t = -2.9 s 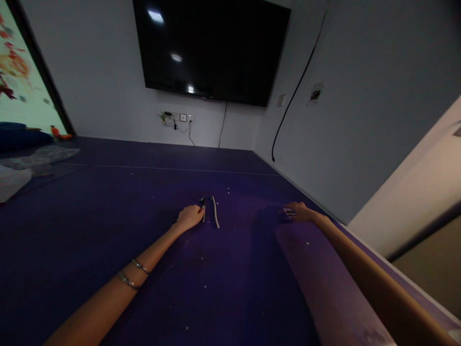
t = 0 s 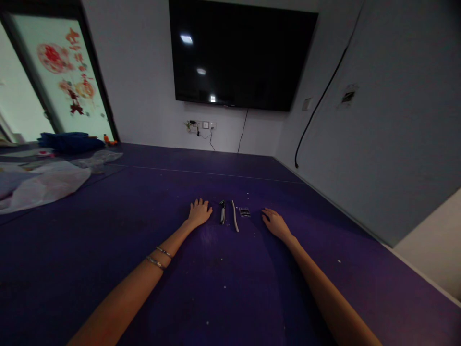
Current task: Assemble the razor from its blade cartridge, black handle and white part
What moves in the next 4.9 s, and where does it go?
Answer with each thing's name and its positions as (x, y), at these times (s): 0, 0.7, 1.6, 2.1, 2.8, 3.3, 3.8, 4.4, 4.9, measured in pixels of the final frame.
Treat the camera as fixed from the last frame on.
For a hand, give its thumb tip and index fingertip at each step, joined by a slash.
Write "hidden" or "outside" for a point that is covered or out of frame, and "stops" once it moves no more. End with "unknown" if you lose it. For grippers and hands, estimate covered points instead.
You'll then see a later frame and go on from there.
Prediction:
black and silver razor handle: (223, 213) (223, 213) (222, 210) (209, 208) (206, 211) (206, 208) (215, 207) stops
dark razor blade cartridge: (222, 202) (222, 202) (222, 197) (215, 200) (211, 203) (211, 199) (218, 199) stops
left hand: (212, 208)/(208, 203) (212, 205)/(210, 203) (226, 200)/(224, 206) (214, 200)/(215, 204) (211, 201)/(211, 206) (210, 199)/(210, 204) (217, 200)/(217, 211) (219, 202)/(219, 212) (220, 203)/(219, 214)
right hand: (264, 216)/(261, 211) (264, 216)/(261, 211) (264, 217)/(261, 211) (264, 217)/(261, 211) (264, 217)/(261, 211) (264, 216)/(261, 211) (241, 207)/(238, 201) (225, 202)/(221, 201) (224, 202)/(222, 201)

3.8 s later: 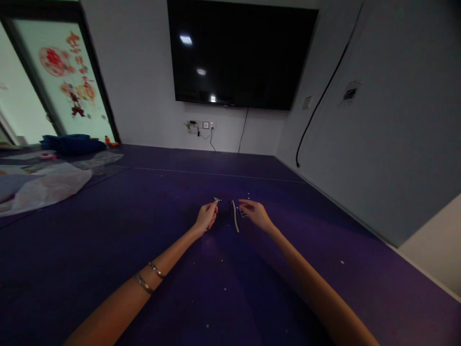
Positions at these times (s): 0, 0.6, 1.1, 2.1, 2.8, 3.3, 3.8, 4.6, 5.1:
black and silver razor handle: (215, 208) (217, 209) (217, 209) (218, 207) (218, 206) (219, 203) (205, 192) (211, 197) (218, 206)
white brush-like stick: (235, 216) (235, 216) (235, 216) (235, 216) (235, 216) (235, 216) (235, 216) (232, 210) (239, 197)
dark razor blade cartridge: (218, 199) (220, 201) (219, 200) (222, 199) (220, 199) (227, 193) (214, 213) hidden hidden
left hand: (217, 201)/(217, 211) (219, 203)/(219, 213) (220, 203)/(219, 214) (221, 205)/(219, 214) (220, 205)/(219, 214) (221, 201)/(221, 211) (207, 185)/(210, 195) (213, 191)/(215, 200) (221, 198)/(224, 206)
right hand: (242, 207)/(238, 201) (226, 202)/(221, 201) (224, 202)/(222, 201) (227, 201)/(224, 200) (225, 200)/(223, 199) (232, 196)/(230, 195) (216, 212)/(212, 214) (233, 214)/(235, 208) (245, 204)/(243, 198)

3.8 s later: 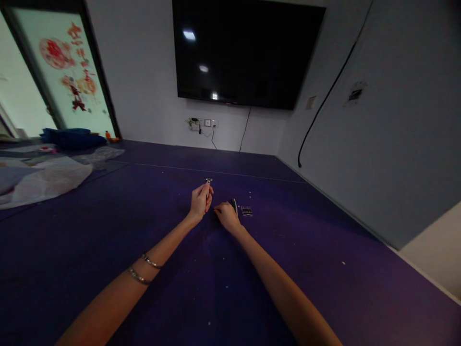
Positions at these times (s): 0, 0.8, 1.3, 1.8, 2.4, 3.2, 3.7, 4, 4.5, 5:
black and silver razor handle: (207, 189) (213, 194) (220, 204) (231, 198) (231, 202) stops
white brush-like stick: (236, 209) (236, 208) (243, 194) (260, 183) (257, 187) (257, 188) (256, 190) (257, 188) (258, 188) (259, 193)
left hand: (209, 183)/(212, 192) (215, 188)/(217, 198) (223, 196)/(226, 204) (240, 202)/(238, 200) (241, 205)/(234, 205) stops
right hand: (217, 210)/(212, 211) (234, 212)/(236, 206) (247, 202)/(245, 196) (268, 195)/(262, 191) (266, 198)/(259, 196) (266, 201)/(259, 197) (265, 202)/(258, 198) (266, 202)/(259, 197) stops

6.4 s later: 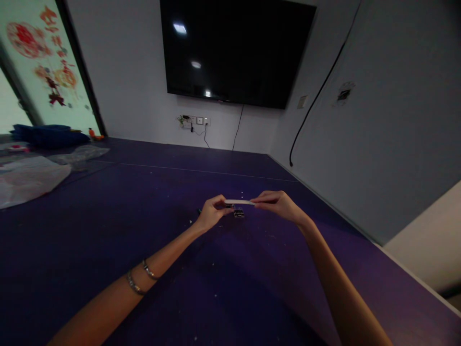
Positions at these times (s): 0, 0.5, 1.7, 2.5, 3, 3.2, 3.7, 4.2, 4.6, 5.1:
black and silver razor handle: (223, 207) (224, 208) (219, 197) (223, 199) (224, 201) (222, 200) (222, 200) (219, 199) (224, 202) (227, 204)
white brush-like stick: (243, 202) (245, 199) (239, 212) (237, 215) (237, 213) (231, 216) (232, 216) (255, 188) (240, 198) (241, 201)
left hand: (235, 210)/(227, 209) (235, 210)/(227, 209) (222, 198)/(225, 201) (228, 203)/(228, 203) (230, 205)/(229, 204) (228, 205)/(227, 204) (228, 204)/(228, 202) (222, 197)/(224, 203) (226, 201)/(226, 210) (229, 202)/(228, 212)
right hand: (257, 206)/(250, 201) (259, 204)/(252, 200) (240, 217)/(237, 204) (237, 218)/(238, 206) (234, 218)/(236, 205) (231, 222)/(232, 208) (231, 224)/(233, 209) (260, 190)/(251, 204) (248, 200)/(245, 215) (248, 203)/(245, 218)

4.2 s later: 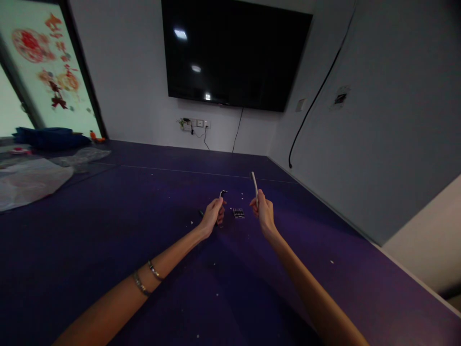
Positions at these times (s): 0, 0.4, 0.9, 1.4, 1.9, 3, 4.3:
black and silver razor handle: (220, 200) (225, 203) (228, 205) (228, 206) (226, 211) (225, 209) (221, 207)
white brush-like stick: (256, 189) (241, 199) (241, 202) (242, 204) (241, 204) (245, 197) (224, 215)
left hand: (223, 198)/(225, 204) (227, 202)/(227, 211) (230, 203)/(229, 213) (229, 202)/(230, 214) (228, 204)/(232, 215) (226, 203)/(230, 209) (227, 207)/(228, 207)
right hand: (260, 191)/(252, 205) (249, 201)/(246, 216) (248, 204)/(246, 218) (249, 205)/(246, 219) (249, 206)/(246, 218) (251, 199)/(245, 210) (224, 217)/(220, 225)

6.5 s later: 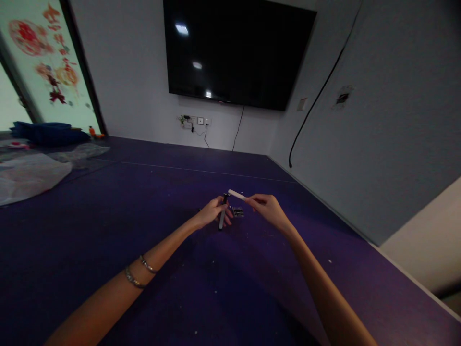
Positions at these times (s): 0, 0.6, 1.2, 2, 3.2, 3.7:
black and silver razor handle: (223, 213) (223, 226) (223, 226) (224, 228) (225, 210) (225, 209)
white brush-like stick: (241, 196) (239, 205) (240, 206) (240, 205) (244, 204) (244, 208)
left hand: (230, 205)/(228, 205) (232, 218)/(230, 218) (231, 219)/(230, 218) (232, 221)/(231, 220) (232, 213)/(236, 213) (232, 212)/(234, 212)
right hand: (247, 200)/(246, 205) (244, 206)/(244, 210) (244, 208)/(246, 216) (244, 206)/(244, 212) (250, 205)/(251, 211) (250, 208)/(252, 215)

